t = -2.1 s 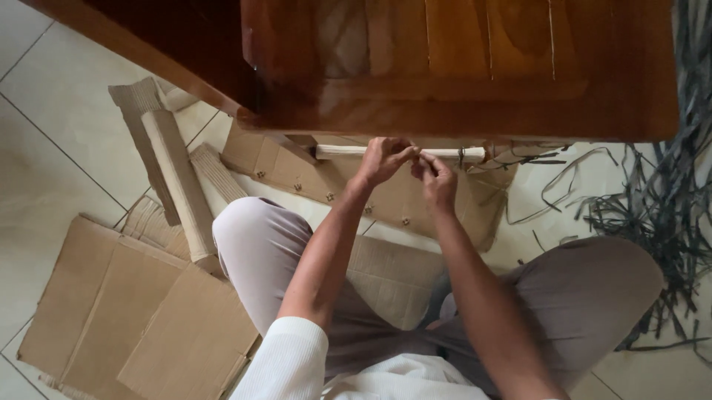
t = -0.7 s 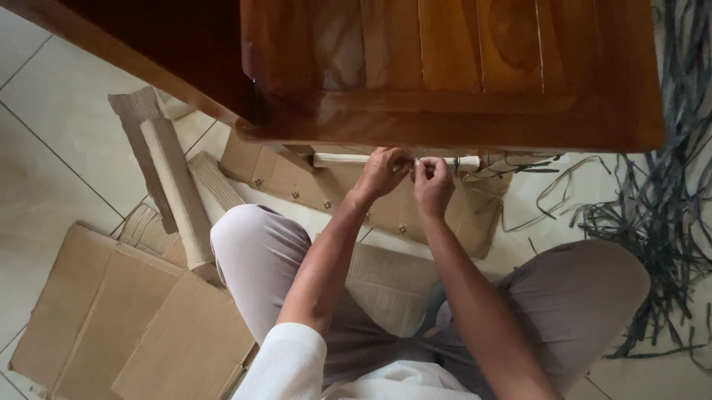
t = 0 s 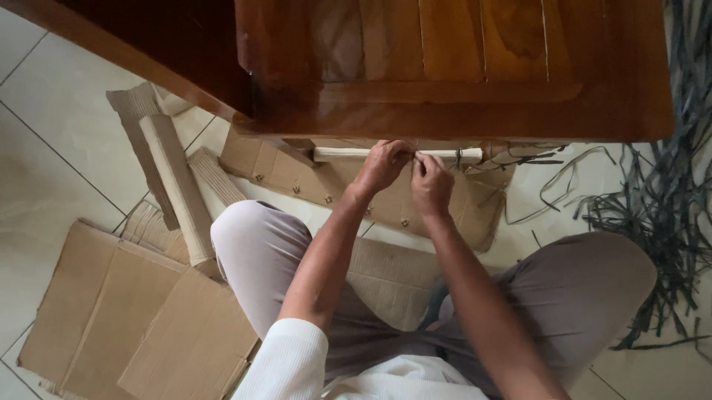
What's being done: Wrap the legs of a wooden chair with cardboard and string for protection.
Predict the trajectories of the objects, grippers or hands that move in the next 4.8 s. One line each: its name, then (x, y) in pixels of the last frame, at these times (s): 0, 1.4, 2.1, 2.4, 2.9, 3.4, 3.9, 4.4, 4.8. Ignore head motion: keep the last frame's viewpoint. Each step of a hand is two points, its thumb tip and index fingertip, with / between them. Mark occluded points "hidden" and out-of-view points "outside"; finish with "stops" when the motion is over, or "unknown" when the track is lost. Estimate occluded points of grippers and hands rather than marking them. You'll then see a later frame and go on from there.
long dark tying string: (551, 181) (551, 181) (551, 181) (551, 181) (551, 181) (551, 181) (551, 181) (551, 181) (571, 165)
left hand: (409, 154)/(411, 149) (405, 157)/(407, 151) (405, 154)/(406, 148) (406, 155)/(405, 150) (400, 157)/(401, 146) (417, 198)/(418, 189) (433, 227)/(433, 221) (442, 235)/(447, 231) (448, 235)/(454, 229)
right hand: (417, 158)/(418, 153) (414, 159)/(415, 156) (419, 162)/(422, 161) (420, 166)/(426, 166) (406, 181)/(408, 175) (404, 209)/(409, 208) (447, 219)/(451, 220) (496, 218)/(506, 213) (528, 212)/(529, 206)

